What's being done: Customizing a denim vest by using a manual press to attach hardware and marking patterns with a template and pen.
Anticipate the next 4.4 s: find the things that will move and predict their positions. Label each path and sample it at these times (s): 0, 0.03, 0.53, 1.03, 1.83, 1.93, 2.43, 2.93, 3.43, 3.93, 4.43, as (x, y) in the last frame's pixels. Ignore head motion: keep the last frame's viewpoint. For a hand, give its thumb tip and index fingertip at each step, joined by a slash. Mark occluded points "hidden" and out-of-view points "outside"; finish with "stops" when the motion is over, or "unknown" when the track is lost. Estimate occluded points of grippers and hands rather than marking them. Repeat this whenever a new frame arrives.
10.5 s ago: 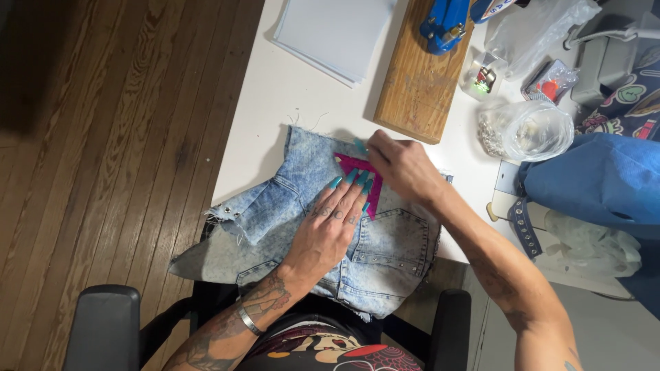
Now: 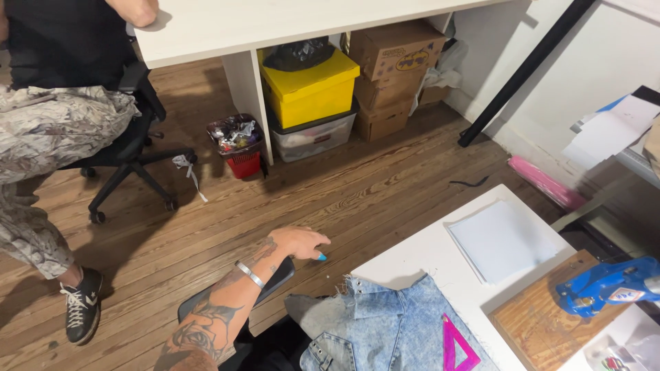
pink triangle ruler: (457, 347) (457, 347) (457, 347) (457, 347) (463, 346) (454, 345) (450, 337) (448, 333) (450, 332) (450, 333) (456, 346)
light blue denim vest: (397, 332) (397, 332) (397, 332) (422, 370) outside outside outside outside outside outside outside
small orange marking pen: hidden hidden hidden hidden hidden (482, 368) (475, 363) (468, 358) (468, 357) outside outside
left hand: (321, 256)/(327, 244) (321, 256)/(327, 244) (333, 234)/(337, 223) (448, 344)/(468, 333) (455, 359)/(476, 328) (451, 351)/(471, 328) (440, 341)/(463, 316) (440, 349)/(461, 320) (441, 344)/(459, 316) (446, 353)/(466, 329) (455, 364)/(473, 340)

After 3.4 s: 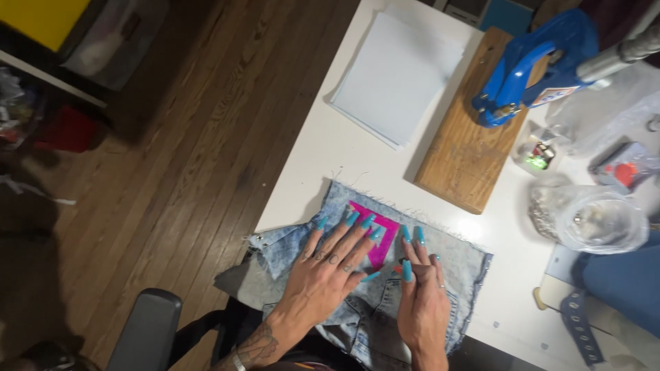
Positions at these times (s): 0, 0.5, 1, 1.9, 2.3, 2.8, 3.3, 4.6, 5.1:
light blue denim vest: (368, 282) (372, 273) (386, 280) (391, 277) (392, 277) (394, 275) (395, 273) stops
small orange marking pen: (399, 270) (454, 280) (441, 275) (441, 268) stops
left hand: (369, 274)/(373, 238) (378, 271)/(387, 239) (390, 277)/(399, 245) (396, 265)/(407, 240) (393, 265)/(406, 241) (394, 261)/(407, 240) (390, 260)/(404, 241) (388, 258)/(406, 238) (384, 258)/(404, 240)
right hand: (408, 272)/(405, 260) (466, 289)/(466, 286) (451, 280)/(441, 278) (451, 271)/(440, 270) stops

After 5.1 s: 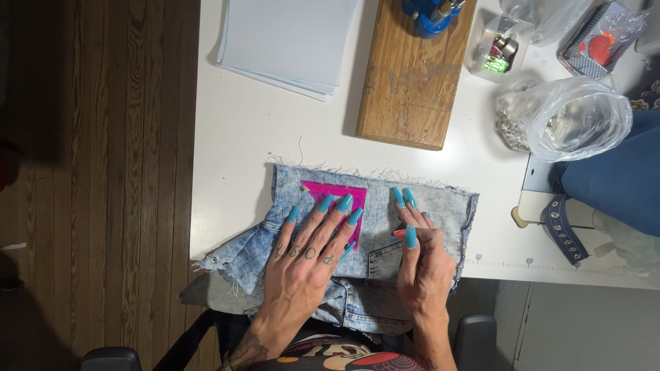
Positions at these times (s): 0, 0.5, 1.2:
light blue denim vest: (359, 249) (353, 254) (340, 265)
left hand: (336, 244)/(353, 219) (329, 254)/(350, 224) (324, 260)/(345, 234)
right hand: (411, 239)/(402, 234) (418, 240)/(406, 242) (360, 193)/(364, 189)

